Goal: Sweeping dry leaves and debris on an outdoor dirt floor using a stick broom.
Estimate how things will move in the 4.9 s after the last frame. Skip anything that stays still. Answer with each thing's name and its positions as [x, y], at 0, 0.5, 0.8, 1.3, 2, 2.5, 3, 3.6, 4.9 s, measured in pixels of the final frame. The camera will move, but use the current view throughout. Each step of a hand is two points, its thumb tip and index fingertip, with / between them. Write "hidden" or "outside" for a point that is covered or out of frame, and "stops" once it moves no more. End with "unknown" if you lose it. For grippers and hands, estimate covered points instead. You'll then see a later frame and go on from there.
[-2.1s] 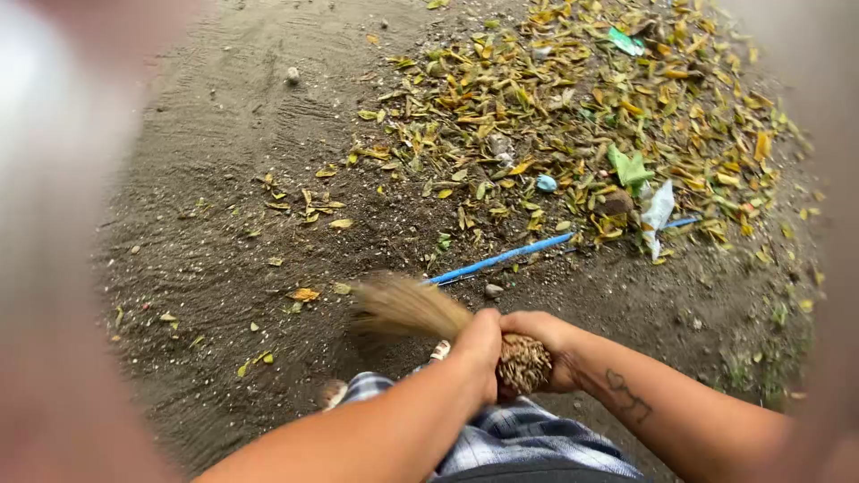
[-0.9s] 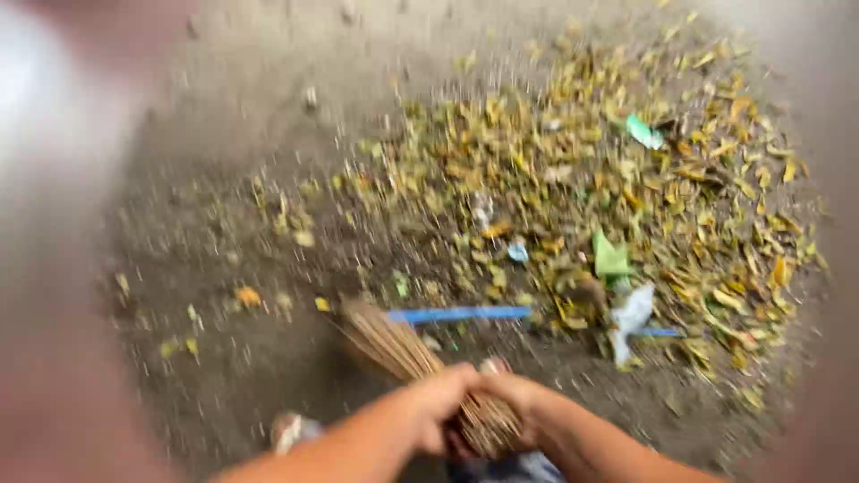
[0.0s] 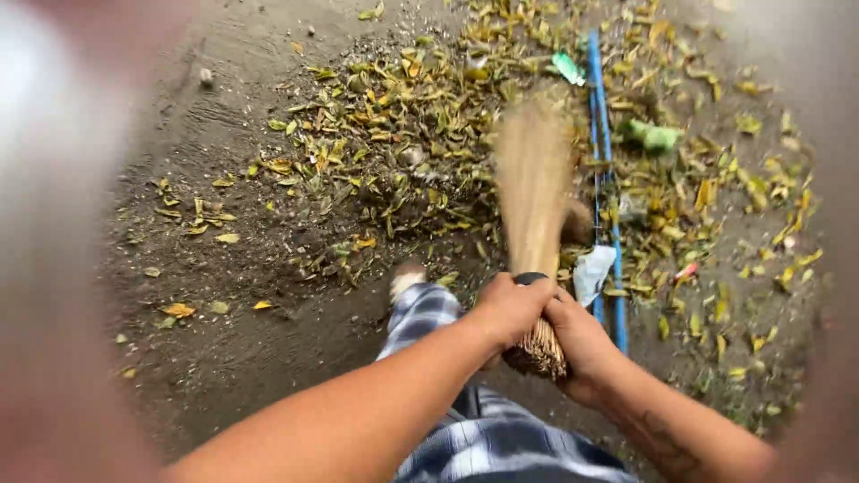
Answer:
stick broom: [533, 235] [449, 326] [551, 282] [246, 391] [424, 143] [378, 232] [256, 233] [233, 247] [193, 255]
blue plastic pipe: [605, 195] [590, 169] stops
pile of dry leaves and litter: [537, 148] [517, 147] [494, 153] [420, 206] [476, 110] [491, 105] [396, 124] [336, 155] [362, 106]
left hand: [556, 292]/[543, 297] [501, 319]/[502, 328] [538, 329]/[549, 346] [299, 373]/[318, 383] [449, 225]/[440, 202] [420, 243]/[427, 253] [300, 269]/[293, 274] [246, 297]/[269, 281] [244, 255]/[261, 265]
right hand: [536, 300]/[520, 291] [490, 333]/[469, 347] [514, 341]/[503, 335] [300, 392]/[287, 425] [425, 237]/[413, 230] [411, 257]/[399, 273] [299, 290]/[286, 303] [239, 315]/[234, 316] [256, 269]/[247, 298]

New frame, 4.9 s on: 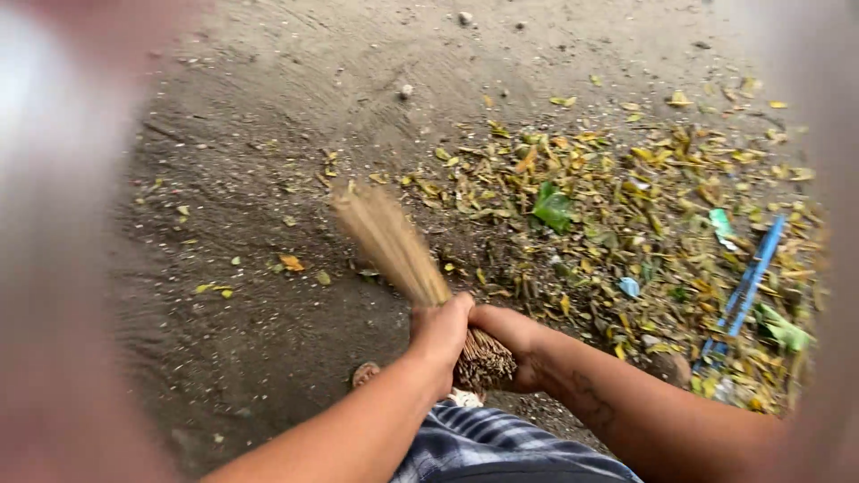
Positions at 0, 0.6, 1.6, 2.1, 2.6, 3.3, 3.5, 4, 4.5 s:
stick broom: [416, 275] [515, 296] [551, 308] [495, 250] [444, 287] [678, 284] [684, 255] [540, 319] [639, 259]
pile of dry leaves and litter: [644, 241] [687, 269] [716, 281] [676, 266] [646, 233] [804, 243] [793, 258] [768, 252] [770, 223]
left hand: [467, 302]/[459, 310] [529, 338]/[534, 341] [569, 344]/[570, 350] [530, 295]/[494, 278] [475, 319]/[480, 335] [654, 323]/[644, 308] [670, 304]/[657, 283] [588, 336]/[597, 362] [622, 299]/[605, 284]
right hand: [457, 313]/[437, 333] [514, 348]/[495, 349] [555, 351]/[534, 350] [511, 305]/[487, 312] [450, 318]/[423, 329] [628, 320]/[617, 309] [637, 309]/[630, 300] [566, 348]/[541, 356] [593, 297]/[583, 290]

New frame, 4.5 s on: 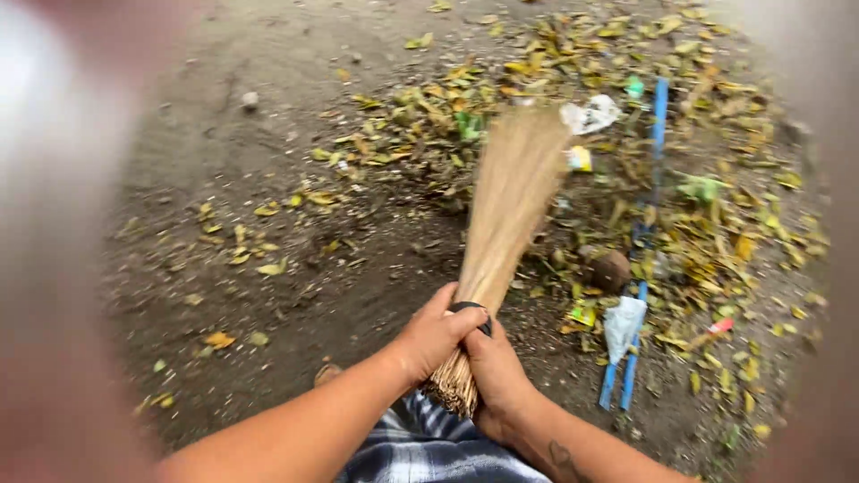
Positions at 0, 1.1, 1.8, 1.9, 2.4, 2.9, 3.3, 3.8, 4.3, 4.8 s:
stick broom: [493, 255] [68, 371] [153, 300] [70, 330] [138, 332] outside outside outside outside [298, 262]
pile of dry leaves and litter: [591, 181] [303, 214] [263, 256] [195, 257] [238, 218] [60, 268] [86, 316] [44, 327] [113, 299] [468, 181]
left hand: [484, 312]/[474, 287] [123, 376]/[151, 378] [146, 373]/[186, 357] [100, 394]/[136, 372] [169, 362]/[195, 364] outside outside/[18, 471] outside outside/[32, 420] [274, 286]/[295, 299]
right hand: [459, 319]/[453, 307] [134, 397]/[128, 423] [153, 391]/[152, 393] [111, 406]/[106, 419] [150, 380]/[144, 397] outside outside outside outside [257, 301]/[244, 302]

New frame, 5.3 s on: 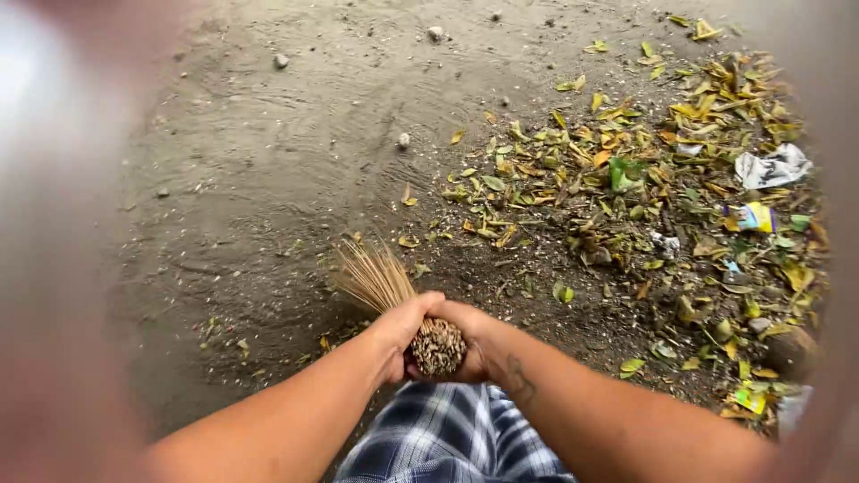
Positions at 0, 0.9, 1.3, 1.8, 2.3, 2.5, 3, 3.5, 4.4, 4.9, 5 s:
stick broom: [395, 298] [434, 206] [572, 224] [387, 181] [554, 193] [543, 190] [633, 254] [645, 238] [621, 213] [679, 166] [692, 121]
pile of dry leaves and litter: [678, 215] [678, 215] [724, 180] [616, 143] [693, 156] [709, 156] [836, 174] outside outside [856, 130] [830, 94]
left hand: [441, 291]/[453, 317] [474, 228]/[477, 240] [582, 254]/[580, 279] [429, 192]/[434, 209] [560, 222]/[553, 246] [521, 223]/[534, 227] [669, 299]/[663, 319] [701, 278]/[672, 277] [675, 233]/[659, 247] [678, 204]/[675, 219] [669, 162]/[669, 181]
right hand: [421, 306]/[401, 323] [459, 242]/[441, 253] [558, 254]/[539, 254] [421, 213]/[405, 226] [533, 219]/[514, 215] [503, 240]/[491, 234] [645, 294]/[618, 292] [670, 288]/[640, 291] [654, 249]/[627, 259] [660, 205]/[645, 206] [645, 167]/[634, 168]

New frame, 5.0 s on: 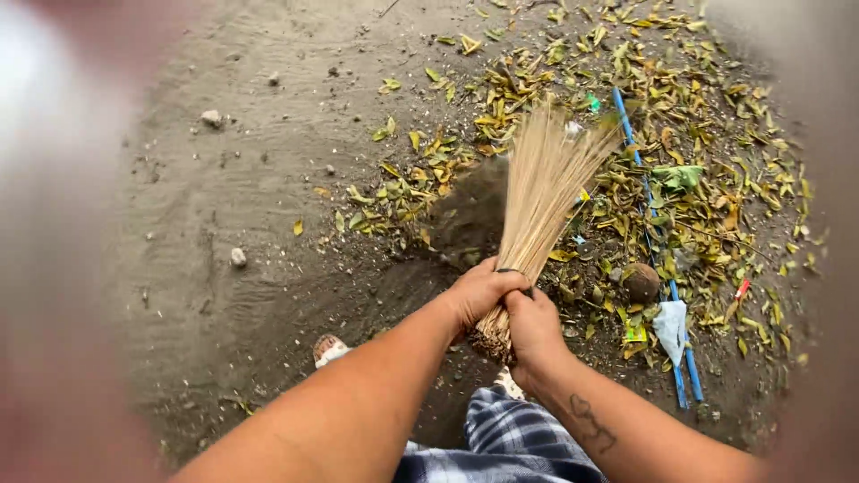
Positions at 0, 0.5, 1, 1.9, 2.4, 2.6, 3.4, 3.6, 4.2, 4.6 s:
stick broom: [530, 231] [323, 284] [552, 174] [538, 180] [279, 139] [264, 203] [317, 149] [464, 140] [378, 53] [541, 67]
pile of dry leaves and litter: [624, 188] [538, 160] [613, 135] [625, 154] [570, 160] [570, 160] [570, 160] [607, 122] [595, 27] [636, 12]
left hand: [530, 281]/[534, 286] [387, 292]/[398, 305] [529, 226]/[529, 239] [531, 216]/[527, 231] [304, 174]/[306, 199] [320, 220]/[321, 241] [369, 160]/[375, 181] [479, 167]/[478, 189] [414, 83]/[410, 108] [522, 85]/[520, 107]
right hand: [511, 290]/[501, 287] [374, 308]/[352, 320] [506, 230]/[501, 224] [511, 233]/[507, 223] [307, 193]/[288, 204] [302, 225]/[283, 238] [353, 163]/[332, 171] [468, 171]/[454, 173] [404, 93]/[390, 99] [501, 90]/[492, 96]

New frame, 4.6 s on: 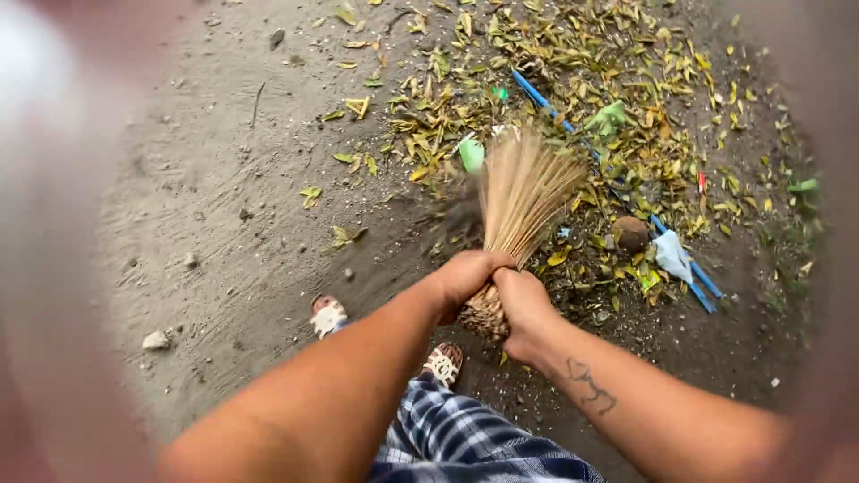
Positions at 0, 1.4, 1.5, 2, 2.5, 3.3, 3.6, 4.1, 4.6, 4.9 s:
stick broom: [514, 228] [169, 206] [225, 175] outside outside outside outside outside outside outside
pile of dry leaves and litter: [577, 141] [429, 39] [429, 39] outside outside outside outside outside outside outside
left hand: [510, 260]/[518, 275] [222, 187]/[240, 197] [272, 158]/[287, 170] outside outside/[376, 14] outside outside outside outside outside
right hand: [494, 275]/[482, 275] [221, 203]/[205, 225] [269, 179]/[254, 194] [307, 0]/outside [348, 13]/[331, 23] outside outside outside outside outside

